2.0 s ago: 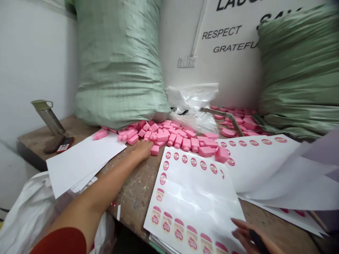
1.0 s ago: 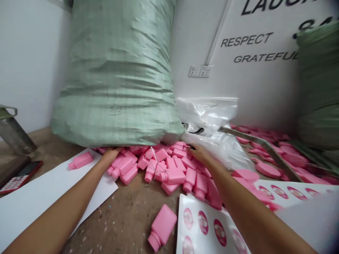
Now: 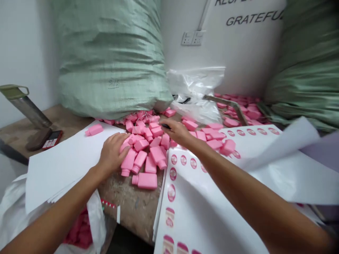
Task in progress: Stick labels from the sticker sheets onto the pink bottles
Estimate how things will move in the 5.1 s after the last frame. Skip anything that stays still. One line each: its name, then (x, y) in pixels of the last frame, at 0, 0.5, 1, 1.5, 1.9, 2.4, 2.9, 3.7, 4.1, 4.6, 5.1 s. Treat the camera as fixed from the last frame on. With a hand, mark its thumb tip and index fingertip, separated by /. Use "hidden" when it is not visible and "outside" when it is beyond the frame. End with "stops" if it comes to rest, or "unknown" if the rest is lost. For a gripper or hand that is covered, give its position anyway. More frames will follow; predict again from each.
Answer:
black tweezers: (165, 126) outside outside outside outside outside outside outside outside outside outside
pink bottle: (146, 181) (149, 181) (189, 241) (193, 244) (196, 234) (192, 229) (193, 230) (190, 226) (195, 233) outside outside
pink bottle: (128, 162) (118, 172) stops
white sticker sheet stack: (199, 205) (202, 214) (209, 213) stops
left hand: (132, 148)/(133, 138) (147, 186)/(146, 174) (186, 237)/(180, 217) (189, 238)/(190, 222) (203, 233)/(194, 211) (199, 225)/(192, 208) (200, 227)/(192, 208) (195, 220)/(189, 206) (205, 232)/(195, 213) (194, 225)/(206, 224) outside/(210, 233)
right hand: (161, 129)/(158, 127) outside/(244, 242) outside outside/(215, 243) outside/(208, 253) outside outside outside outside outside outside

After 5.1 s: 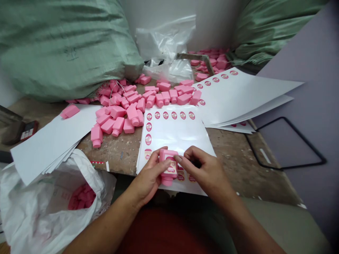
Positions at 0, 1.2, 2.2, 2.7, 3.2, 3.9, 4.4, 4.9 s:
black tweezers: (194, 163) (190, 157) (171, 168) (171, 167) (172, 167) (168, 167) (189, 157) (190, 157)
pink bottle: (96, 135) (93, 134) (151, 145) (151, 145) (150, 144) (151, 145) (159, 154) (163, 159)
pink and cream label: (158, 173) (158, 173) (158, 173) (158, 173) (158, 173) (158, 172) (166, 163) (166, 159)
left hand: (169, 156)/(170, 150) (100, 137)/(90, 130) (156, 145)/(154, 139) (156, 146)/(153, 139) (155, 145)/(152, 139) (155, 145)/(152, 139) (157, 145)/(161, 143) (150, 144)/(167, 147)
right hand: (177, 156)/(188, 165) (183, 158)/(181, 157) (168, 165)/(167, 168) (168, 165)/(167, 168) (168, 164)/(168, 166) (164, 164)/(168, 168) (172, 154)/(184, 163) (174, 151)/(185, 160)

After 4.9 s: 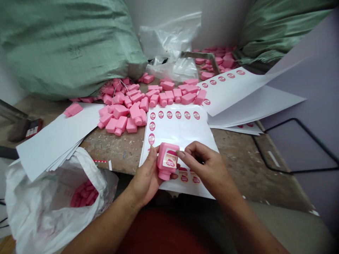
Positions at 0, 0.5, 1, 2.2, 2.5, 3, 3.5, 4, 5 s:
black tweezers: (195, 158) (195, 158) (202, 148) (180, 163) (167, 166) (164, 167) (163, 166) (165, 163) (161, 162)
pink bottle: (167, 160) (168, 161) (169, 168) hidden hidden hidden hidden hidden hidden
pink bottle: (112, 126) (112, 126) (112, 126) (102, 124) (110, 136) (141, 149) (141, 150) (139, 162) (144, 183)
pink and cream label: (171, 159) (171, 160) (170, 167) hidden hidden hidden hidden hidden hidden
left hand: (153, 144)/(171, 147) (172, 159)/(170, 148) (180, 177)/(172, 157) (106, 128)/(96, 116) (108, 125)/(116, 124) (145, 145)/(146, 138) (145, 146)/(146, 139) (145, 171)/(150, 154) (137, 191)/(155, 173)
right hand: (178, 152)/(189, 161) (179, 151)/(189, 160) (181, 146)/(186, 144) (172, 160)/(170, 161) (162, 164)/(161, 165) (160, 165)/(161, 167) (159, 165)/(159, 167) (162, 161)/(160, 161) (159, 160)/(156, 161)

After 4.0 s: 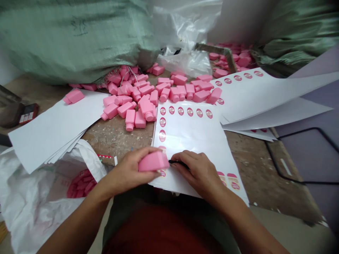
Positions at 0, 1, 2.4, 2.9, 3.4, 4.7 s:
pink bottle: (154, 162) (156, 185) (156, 187) (156, 187) (156, 187) (160, 140)
left hand: (160, 173)/(164, 154) (147, 192)/(167, 174) (147, 193)/(167, 173) (147, 193)/(167, 173) (147, 193)/(167, 173) (169, 140)/(167, 133)

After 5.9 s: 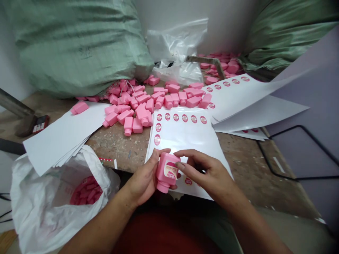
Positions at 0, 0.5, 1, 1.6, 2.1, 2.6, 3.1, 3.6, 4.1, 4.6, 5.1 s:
black tweezers: (193, 165) (195, 165) (197, 166) (190, 154) (183, 158) (171, 157) (168, 150) (169, 149) (170, 150) (170, 153) (192, 151)
pink bottle: (167, 171) (168, 171) (169, 171) (158, 179) hidden hidden hidden hidden hidden hidden hidden
pink bottle: (128, 126) (128, 126) (128, 126) (128, 126) (128, 126) (127, 123) (151, 130) (151, 131) (151, 132) (151, 132) (163, 154)
pink and cream label: (171, 170) (172, 168) (173, 171) (160, 178) hidden hidden hidden hidden hidden hidden hidden
pink and cream label: (156, 153) (156, 153) (156, 153) (156, 153) (156, 153) (156, 153) (156, 153) (156, 153) (156, 153) (156, 155) (169, 157)
left hand: (156, 148)/(172, 152) (164, 153)/(172, 152) (177, 170)/(173, 154) (170, 196)/(163, 162) (100, 153)/(96, 142) (128, 129)/(125, 119) (154, 129)/(156, 125) (155, 131)/(155, 125) (155, 131)/(155, 126) (155, 131)/(156, 127) (159, 141)/(167, 140)
right hand: (178, 163)/(173, 157) (179, 162)/(173, 155) (181, 160)/(175, 155) (177, 153)/(177, 147) (173, 155)/(172, 152) (170, 156)/(164, 153) (166, 149)/(164, 149) (167, 148)/(164, 149) (166, 148)/(164, 149) (159, 151)/(169, 155) (175, 147)/(173, 142)

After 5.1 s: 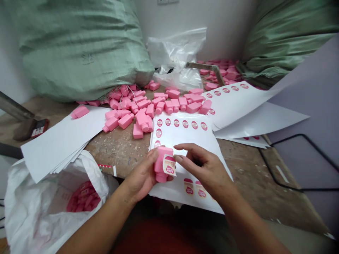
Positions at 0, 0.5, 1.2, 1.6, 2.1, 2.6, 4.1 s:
black tweezers: (193, 161) (193, 160) (191, 158) (186, 155) (187, 155) (207, 172) (202, 180)
pink bottle: (164, 163) (166, 166) (166, 169) (136, 179) hidden hidden hidden
pink bottle: (142, 120) (142, 120) (142, 120) (142, 120) (142, 120) (148, 117) (178, 156)
pink and cream label: (169, 166) (170, 165) (168, 169) (139, 179) hidden hidden hidden
left hand: (160, 150)/(168, 148) (156, 149)/(171, 151) (175, 176)/(172, 158) (140, 192)/(134, 166) (138, 130)/(131, 118) (154, 121)/(151, 115) (185, 154)/(182, 150)
right hand: (176, 156)/(174, 151) (176, 156)/(173, 154) (176, 156)/(176, 145) (173, 154)/(176, 144) (185, 150)/(180, 150) (202, 169)/(197, 170) (198, 177)/(194, 179)

